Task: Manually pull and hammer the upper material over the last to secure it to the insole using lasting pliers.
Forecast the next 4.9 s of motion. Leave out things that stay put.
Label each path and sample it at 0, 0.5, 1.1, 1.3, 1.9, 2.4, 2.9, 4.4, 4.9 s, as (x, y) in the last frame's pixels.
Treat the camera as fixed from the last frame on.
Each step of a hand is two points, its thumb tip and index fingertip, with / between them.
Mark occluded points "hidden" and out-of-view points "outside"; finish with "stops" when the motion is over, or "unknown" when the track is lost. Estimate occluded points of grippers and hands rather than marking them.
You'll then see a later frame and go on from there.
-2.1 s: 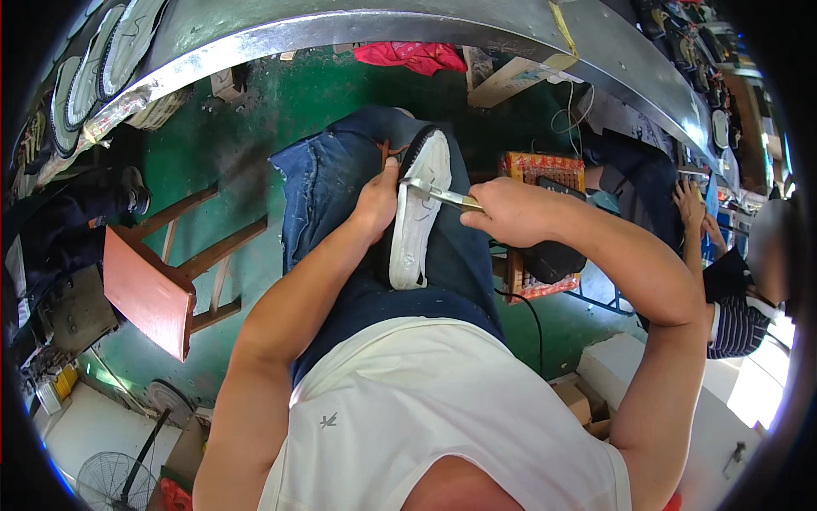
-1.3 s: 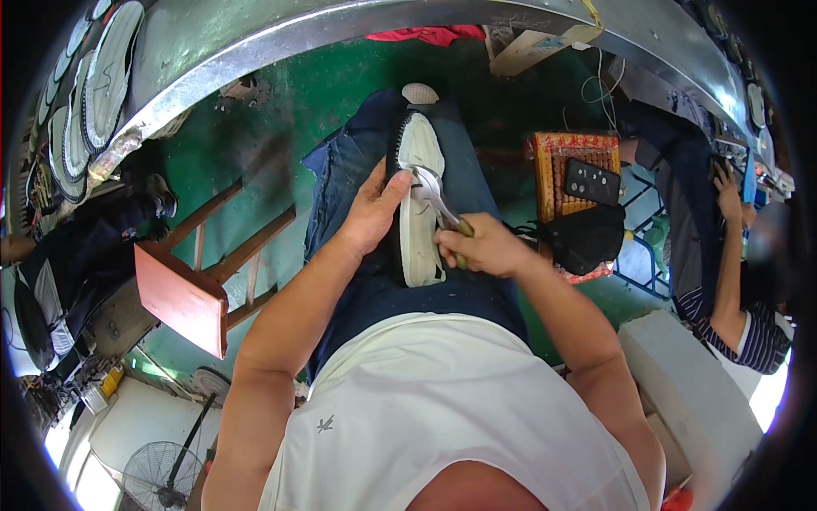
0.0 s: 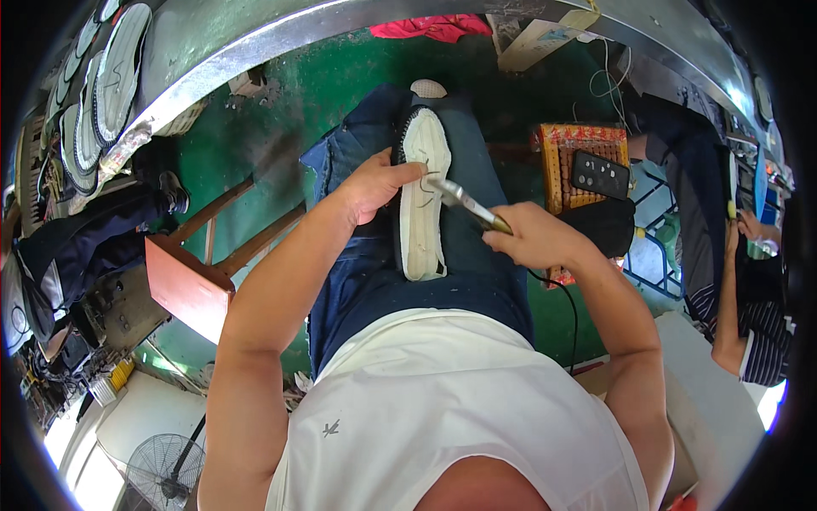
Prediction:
metal lasting pliers with yellowish handles: (470, 204) (439, 230) (458, 248) (451, 254) (469, 266) (455, 228) (489, 195) outside outside
black shoe on last, white insole, orange laces: (421, 194) (423, 198) (434, 193) (428, 193) (435, 189) (433, 190) (428, 193) (388, 188) (386, 174)
left hand: (426, 166)/(419, 158) (430, 173)/(424, 163) (432, 195)/(411, 148) (428, 193)/(405, 153) (437, 200)/(409, 153) (429, 231)/(389, 181) (434, 181)/(407, 150) (396, 195)/(413, 181) (384, 182)/(386, 176)
right hand: (485, 233)/(494, 236) (470, 256)/(479, 244) (481, 273)/(487, 260) (485, 277)/(486, 261) (472, 293)/(477, 289) (461, 242)/(471, 251) (491, 206)/(498, 223) (356, 180)/(351, 155) (412, 145)/(410, 152)

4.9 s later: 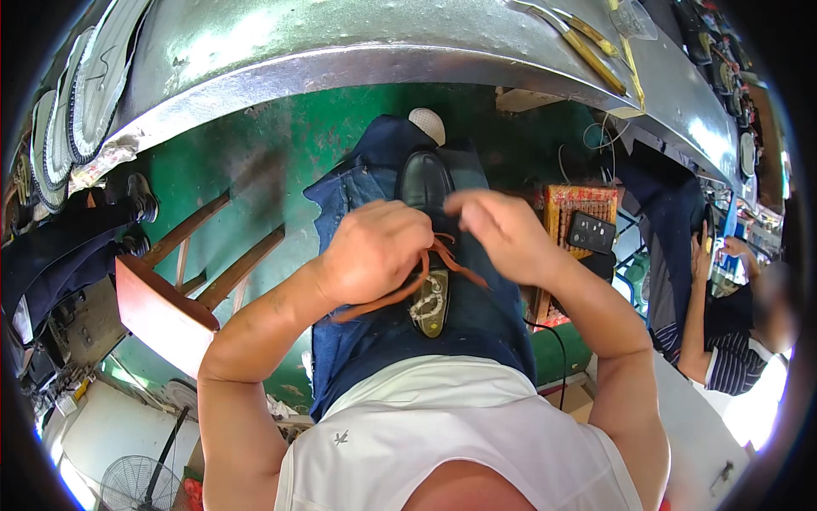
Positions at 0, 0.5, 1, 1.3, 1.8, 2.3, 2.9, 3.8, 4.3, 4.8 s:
metal lasting pliers with yellowish handles: (574, 38) (574, 38) (574, 38) (574, 38) (574, 38) (574, 38) (574, 38) (574, 38) (593, 68) (487, 298)
black shoe on last, white insole, orange laces: (428, 245) (428, 239) (435, 243) (441, 239) (444, 249) (433, 242) outside outside outside hidden
black shoe on last, white insole, orange laces: (102, 74) (102, 74) (102, 74) (102, 74) (102, 74) (102, 74) (152, 106) (430, 257) (424, 252) (415, 269)
left hand: (424, 253)/(428, 249) (336, 236)/(342, 219) (380, 245)/(376, 249) (386, 278)/(389, 283) (431, 233)/(434, 233) (218, 154)/(211, 125) (123, 199)/(130, 172) (484, 272)/(479, 203) (442, 217)/(432, 139) (409, 227)/(398, 169)
right hand: (462, 222)/(451, 224) (468, 213)/(461, 210) (502, 236)/(500, 245) (476, 204)/(476, 201) (438, 246)/(442, 249) (422, 316)/(444, 239) unknown

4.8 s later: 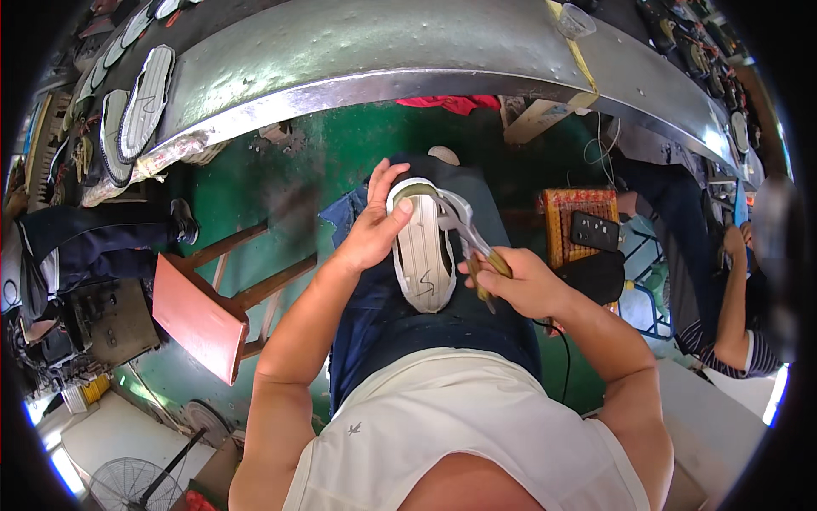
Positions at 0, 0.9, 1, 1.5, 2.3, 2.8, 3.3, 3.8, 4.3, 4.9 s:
metal lasting pliers with yellowish handles: (474, 243) (463, 223) (476, 226) (454, 202) (482, 255) (465, 262) (470, 212) (493, 215) (468, 204) (500, 241)
black shoe on last, white insole, orange laces: (421, 245) (424, 243) (425, 245) (424, 242) (458, 236) (451, 229) (449, 229) (450, 230) (451, 234) (451, 222)
left hand: (413, 206)/(405, 167) (413, 192)/(411, 169) (416, 193)/(414, 169) (405, 247)/(416, 209) (445, 279)/(420, 226) (409, 220)/(424, 217) (430, 225)/(423, 201) (446, 234)/(444, 198) (442, 249)/(421, 211) (428, 284)/(413, 217)
right hand: (480, 274)/(469, 272) (477, 255)/(481, 247) (480, 257)/(481, 255) (443, 237)/(463, 218) (507, 275)/(497, 245) (476, 287)/(484, 275) (490, 233)/(494, 219) (501, 241)/(504, 242) (475, 224)/(487, 229) (499, 258)/(494, 269)

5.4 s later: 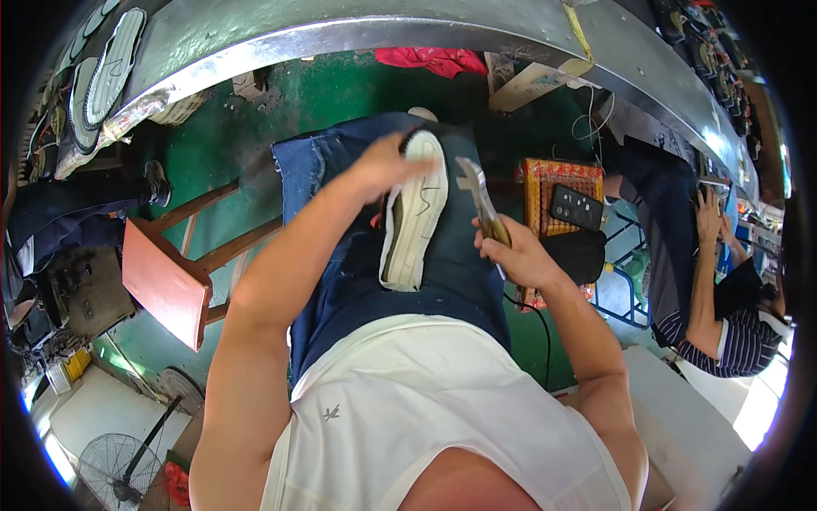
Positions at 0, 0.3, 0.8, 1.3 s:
metal lasting pliers with yellowish handles: (485, 207) (457, 218) (460, 207) (448, 203)
left hand: (434, 166)/(416, 139) (396, 203)/(390, 189) (409, 192)/(398, 203) (413, 170)/(408, 158)
right hand: (483, 241)/(477, 229) (467, 250)/(475, 249) (464, 220)/(473, 236) (452, 221)/(463, 226)

